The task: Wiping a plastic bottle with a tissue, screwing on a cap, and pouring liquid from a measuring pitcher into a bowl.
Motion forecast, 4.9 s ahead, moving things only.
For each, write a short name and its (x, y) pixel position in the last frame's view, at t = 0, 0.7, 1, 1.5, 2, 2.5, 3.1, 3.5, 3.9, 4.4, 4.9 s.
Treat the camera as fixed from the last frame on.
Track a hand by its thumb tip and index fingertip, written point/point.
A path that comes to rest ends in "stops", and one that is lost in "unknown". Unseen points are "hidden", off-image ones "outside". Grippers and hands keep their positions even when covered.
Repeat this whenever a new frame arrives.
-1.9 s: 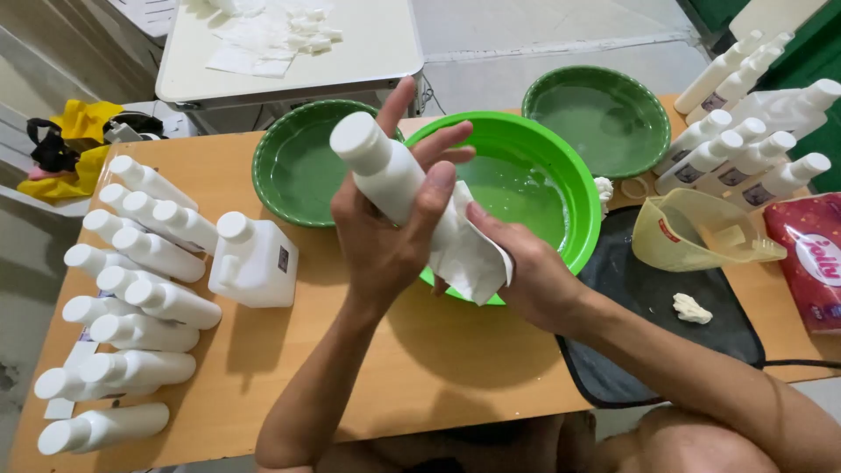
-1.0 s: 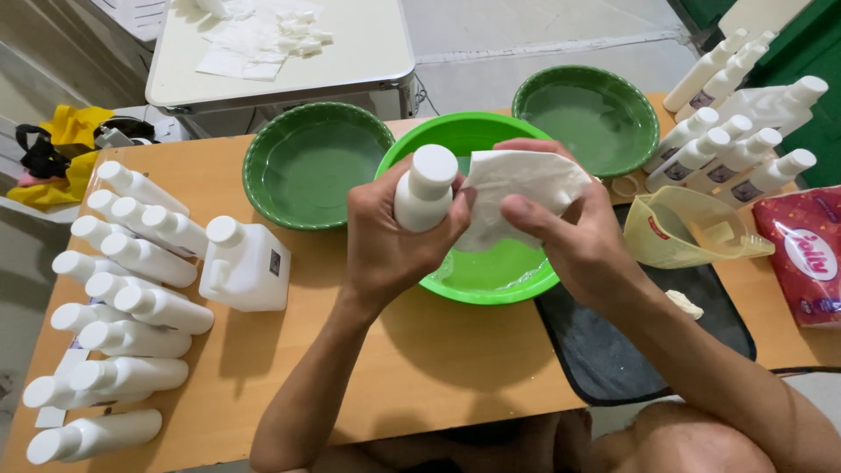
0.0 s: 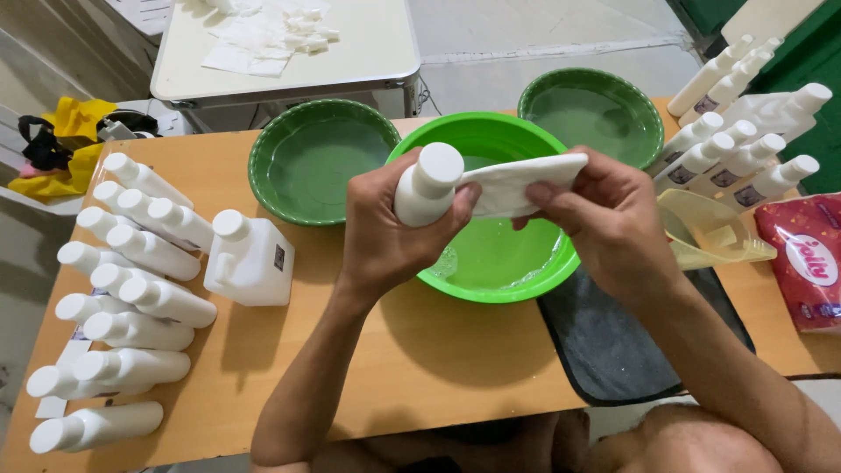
white capped plastic bottle: (424, 197) (459, 213) (451, 211) (454, 208) (454, 200) (429, 196) (456, 212) (450, 210) (464, 215) (445, 206) (439, 198)
white tissue: (518, 185) (522, 196) (540, 217) (536, 220) (524, 187) (483, 233) (500, 215) (495, 224) (503, 205) (477, 208) (466, 225)
left hand: (478, 192)/(445, 203) (516, 211)/(478, 219) (507, 209)/(505, 202) (515, 214)/(503, 207) (509, 205)/(495, 144) (471, 191)/(452, 114) (500, 220)/(472, 124) (488, 200)/(470, 119) (506, 212)/(499, 134) (469, 188)/(484, 131) (470, 169)/(473, 121)
right hand: (536, 193)/(537, 186) (530, 217)/(537, 183) (550, 211)/(552, 210) (579, 210)/(545, 163) (516, 198)/(535, 180) (470, 245)/(471, 197) (494, 229)/(485, 179) (484, 240)/(485, 184) (493, 229)/(489, 189) (470, 206)/(460, 151) (473, 226)/(464, 190)

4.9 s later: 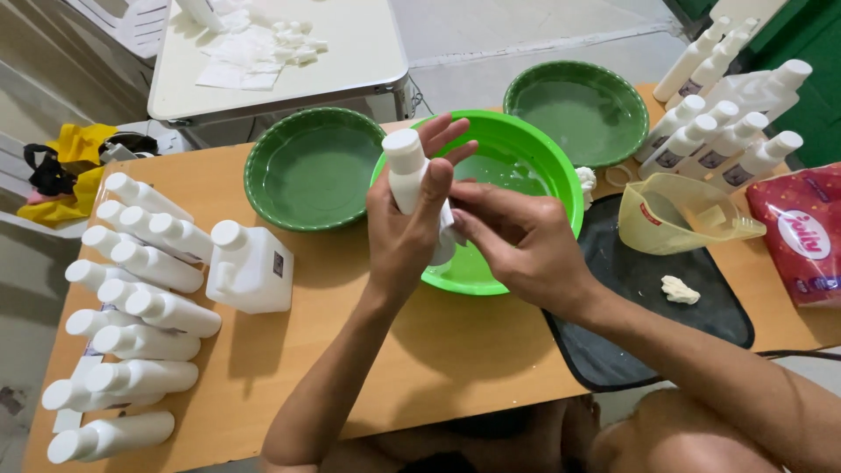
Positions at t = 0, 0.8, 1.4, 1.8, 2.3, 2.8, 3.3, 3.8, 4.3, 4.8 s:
white capped plastic bottle: (418, 194) (453, 205) (430, 197) (410, 189) (432, 200) (427, 198) (433, 202) (442, 206) (454, 211) (493, 186)
white tissue: (448, 219) (481, 196) (458, 203) (448, 214) (463, 189) (472, 198) (473, 171) (532, 151) (524, 157) (595, 158)
left hand: (443, 164)/(447, 119) (492, 223)/(465, 119) (446, 187)/(439, 111) (435, 170)/(423, 109) (460, 192)/(456, 121) (472, 186)/(457, 173) (471, 194)/(471, 165) (487, 197)/(481, 168) (498, 200)/(494, 184) (539, 156)/(533, 163)
right hand: (455, 220)/(443, 186) (485, 193)/(465, 164) (456, 210)/(449, 167) (444, 235)/(436, 176) (460, 208)/(449, 156) (469, 196)/(467, 181) (478, 176)/(473, 149) (537, 134)/(540, 124) (536, 140)/(523, 124) (602, 131)/(600, 106)

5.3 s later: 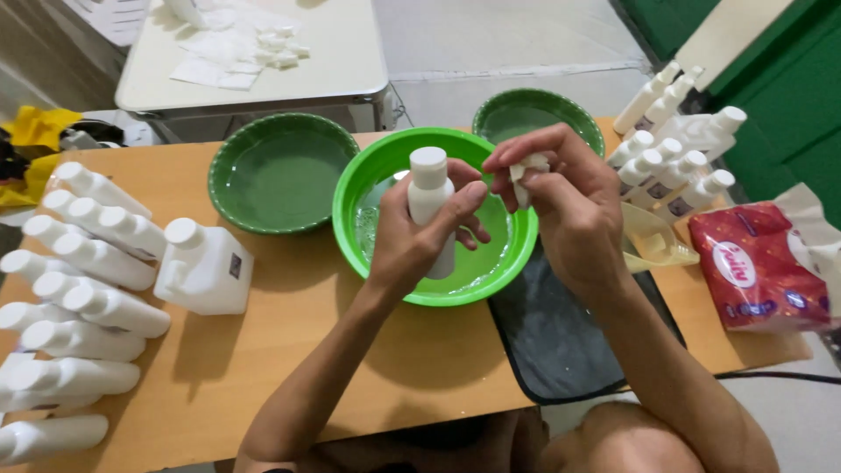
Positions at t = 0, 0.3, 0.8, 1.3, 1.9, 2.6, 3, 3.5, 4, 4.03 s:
white capped plastic bottle: (432, 210) (429, 212) (419, 201) (431, 207) (415, 195) (418, 205) (379, 198) (394, 193) (415, 188) (412, 187)
white tissue: (528, 176) (518, 177) (507, 189) (482, 202) (450, 198) (451, 191) (412, 226) (423, 227) (441, 195) (437, 196)
left hand: (483, 191)/(479, 175) (486, 195)/(474, 176) (472, 198)/(457, 197) (461, 207)/(450, 120) (442, 193)/(433, 110) (442, 183)/(454, 130) (422, 168)/(414, 113) (435, 170)/(403, 132) (403, 161)/(431, 123) (399, 162)/(426, 119)
right hand: (522, 170)/(506, 155) (493, 183)/(496, 156) (483, 197)/(487, 170) (460, 202)/(454, 174) (437, 230)/(437, 162) (441, 207)/(469, 126) (419, 235)/(412, 194) (427, 235)/(421, 189) (442, 207)/(436, 168) (441, 209)/(434, 170)

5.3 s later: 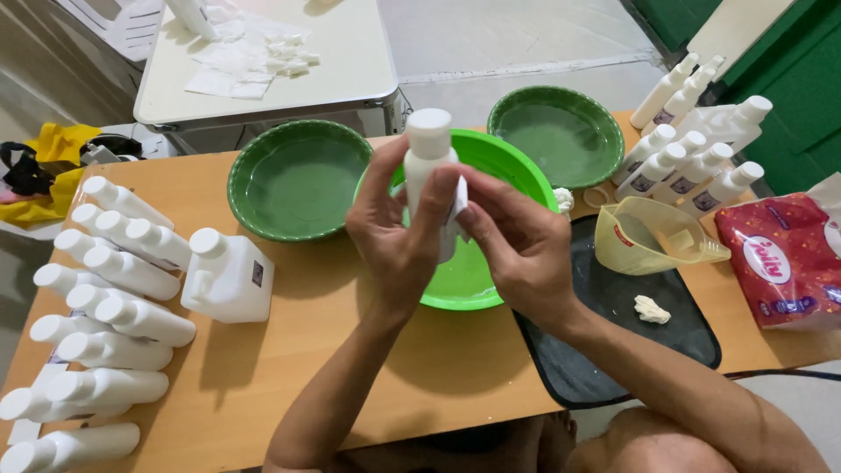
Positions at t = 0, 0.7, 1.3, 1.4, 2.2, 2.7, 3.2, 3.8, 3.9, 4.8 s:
white capped plastic bottle: (431, 187) (464, 196) (463, 191) (464, 191) (466, 204) (457, 194) (469, 198) (467, 201) (467, 202) (438, 181)
white tissue: (460, 200) (490, 174) (492, 164) (494, 166) (500, 182) (497, 170) (509, 174) (507, 185) (506, 186) (461, 193)
left hand: (432, 172)/(415, 133) (450, 179)/(458, 108) (489, 188)/(477, 167) (488, 188)/(475, 176) (458, 183)/(489, 180) (454, 180)/(477, 164) (472, 183)/(492, 172) (452, 174)/(497, 171) (451, 178)/(495, 179) (425, 165)/(460, 172)
right hand: (464, 210)/(459, 166) (489, 191)/(487, 141) (492, 186)/(481, 132) (494, 186)/(483, 132) (473, 206)/(464, 162) (486, 190)/(465, 167) (493, 195)/(473, 170) (475, 205)/(480, 169) (478, 203)/(483, 170) (448, 216)/(454, 150)

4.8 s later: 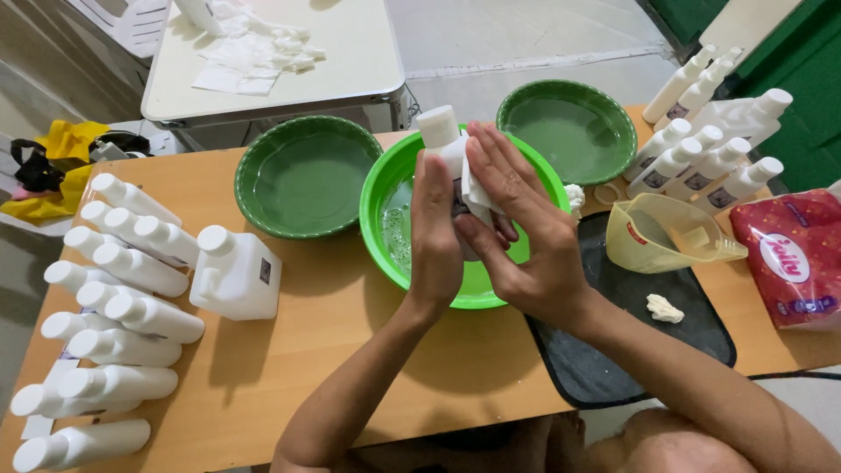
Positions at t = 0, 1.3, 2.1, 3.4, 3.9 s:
white capped plastic bottle: (452, 179) (457, 177) (463, 184) (488, 208) (491, 212)
white tissue: (476, 191) (492, 192) (535, 173) (557, 190) (560, 208)
left hand: (440, 162)/(475, 169) (451, 166)/(470, 121) (462, 167)/(466, 134) (491, 185)/(506, 163) (511, 201)/(500, 184)
right hand: (461, 215)/(470, 147) (461, 220)/(487, 152) (528, 178)/(517, 149) (532, 175)/(530, 170) (530, 185)/(532, 181)

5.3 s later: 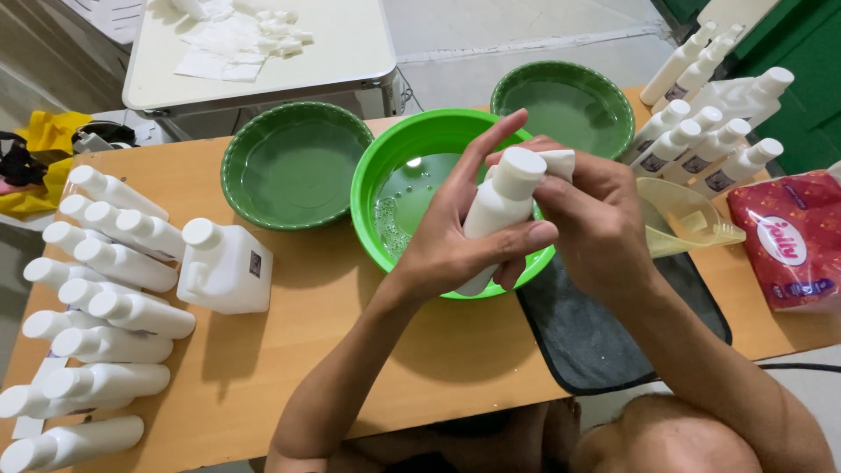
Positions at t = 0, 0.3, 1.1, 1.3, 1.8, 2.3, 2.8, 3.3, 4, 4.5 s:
white capped plastic bottle: (497, 217) (497, 218) (478, 199) (472, 196) (464, 193) (443, 183) (452, 184) (479, 199) (471, 207) (479, 216)
white tissue: (556, 164) (551, 161) (546, 176) (550, 181) (551, 183) (550, 185) (541, 174) (551, 177) (535, 194) (533, 193)
left hand: (550, 235)/(527, 113) (545, 235)/(535, 119) (529, 191)/(514, 120) (522, 185)/(520, 147) (515, 192)/(499, 187) (495, 168)/(482, 166) (513, 185)/(493, 164) (521, 198)/(520, 119) (497, 209)/(505, 112) (502, 228)/(521, 121)
right hand: (534, 178)/(504, 175) (530, 172)/(493, 166) (524, 184)/(511, 171) (523, 183)/(509, 171) (520, 186)/(510, 168) (557, 172)/(552, 179) (530, 189)/(545, 115) (528, 188)/(549, 164) (518, 199)/(542, 173) (521, 182)/(527, 173)

